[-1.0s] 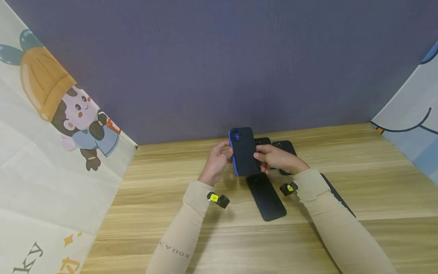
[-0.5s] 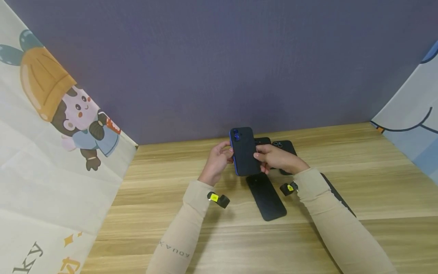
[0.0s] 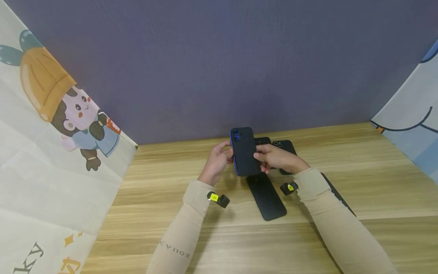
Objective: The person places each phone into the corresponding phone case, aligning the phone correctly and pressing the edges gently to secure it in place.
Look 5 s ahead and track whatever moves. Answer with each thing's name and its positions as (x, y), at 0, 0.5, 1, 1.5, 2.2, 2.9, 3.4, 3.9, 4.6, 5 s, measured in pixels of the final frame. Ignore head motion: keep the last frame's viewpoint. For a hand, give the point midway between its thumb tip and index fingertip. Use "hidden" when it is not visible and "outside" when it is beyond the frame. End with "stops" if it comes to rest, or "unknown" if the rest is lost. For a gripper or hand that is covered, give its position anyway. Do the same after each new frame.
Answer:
blue phone: (243, 152) (242, 152) (243, 152) (244, 150) (247, 144) (249, 142) (248, 147) stops
black phone case: (246, 151) (245, 152) (245, 152) (246, 149) (248, 144) (249, 142) (248, 147) stops
left hand: (237, 147) (237, 147) (236, 147) (237, 144) (240, 139) (246, 138) (246, 145) stops
right hand: (257, 158) (257, 159) (256, 159) (258, 156) (261, 150) (260, 149) (259, 152) stops

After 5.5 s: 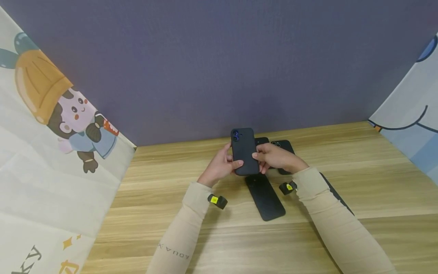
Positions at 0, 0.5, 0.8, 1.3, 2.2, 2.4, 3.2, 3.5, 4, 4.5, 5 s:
blue phone: (244, 151) (244, 151) (243, 151) (242, 151) (249, 156) (248, 156) (248, 156) (248, 156) (248, 156) (245, 162) (243, 163)
black phone case: (244, 151) (244, 151) (243, 151) (242, 151) (249, 156) (248, 156) (248, 156) (248, 156) (248, 156) (245, 162) (243, 163)
right hand: (256, 159) (254, 159) (252, 164) (251, 163) (261, 144) (261, 144) (255, 150) (254, 151) (255, 152) (252, 157) (250, 157)

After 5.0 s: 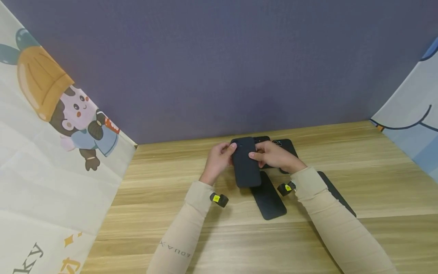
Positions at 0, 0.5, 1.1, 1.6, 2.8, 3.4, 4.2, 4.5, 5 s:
blue phone: (246, 162) (245, 163) (245, 163) (245, 163) (246, 163) (246, 161) (248, 156) (249, 152) (251, 149)
black phone case: (246, 162) (245, 163) (245, 163) (245, 163) (246, 163) (246, 161) (248, 156) (249, 152) (251, 149)
left hand: (238, 145) (238, 147) (237, 148) (236, 148) (235, 148) (236, 147) (242, 151) (244, 155) (247, 163)
right hand: (252, 156) (253, 158) (254, 158) (253, 158) (252, 157) (258, 158) (259, 154) (260, 151) (261, 148)

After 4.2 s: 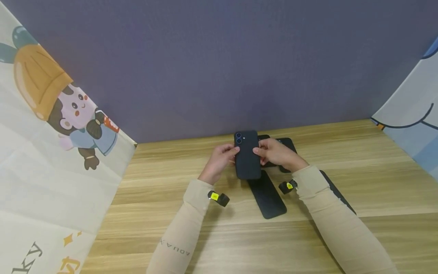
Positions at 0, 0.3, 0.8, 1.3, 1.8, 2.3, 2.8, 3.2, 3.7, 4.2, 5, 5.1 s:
blue phone: (248, 155) (249, 151) (251, 148) (252, 145) (252, 145) (253, 145) (254, 143) (253, 143) stops
black phone case: (248, 155) (249, 151) (251, 148) (252, 145) (252, 145) (253, 145) (254, 143) (253, 143) stops
left hand: (242, 150) (244, 154) (247, 162) (249, 162) (248, 162) (248, 162) (249, 161) (248, 159) (248, 157) (248, 158) (247, 155) (246, 155)
right hand: (259, 153) (260, 150) (261, 147) (262, 144) (262, 144) (262, 144) (263, 142) (262, 142) (261, 142) (263, 144) stops

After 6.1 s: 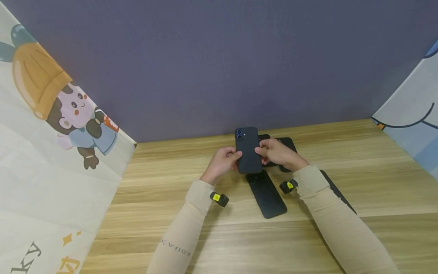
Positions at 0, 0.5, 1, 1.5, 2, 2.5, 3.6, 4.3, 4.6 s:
left hand: (244, 155) (243, 155) (241, 153) (237, 152) (236, 151) (233, 153) (250, 178) (252, 182) (252, 182)

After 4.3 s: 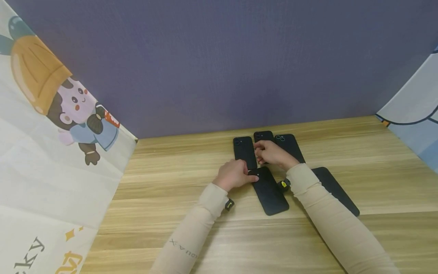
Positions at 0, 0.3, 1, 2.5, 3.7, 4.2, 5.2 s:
black phone: (268, 191) (268, 191) (267, 190) (251, 192) (250, 193) (250, 193) (248, 190)
left hand: (254, 179) (254, 179) (253, 179) (246, 176) (255, 179) (258, 178) (254, 181)
right hand: (257, 148) (258, 148) (278, 134) (321, 174) (321, 172) stops

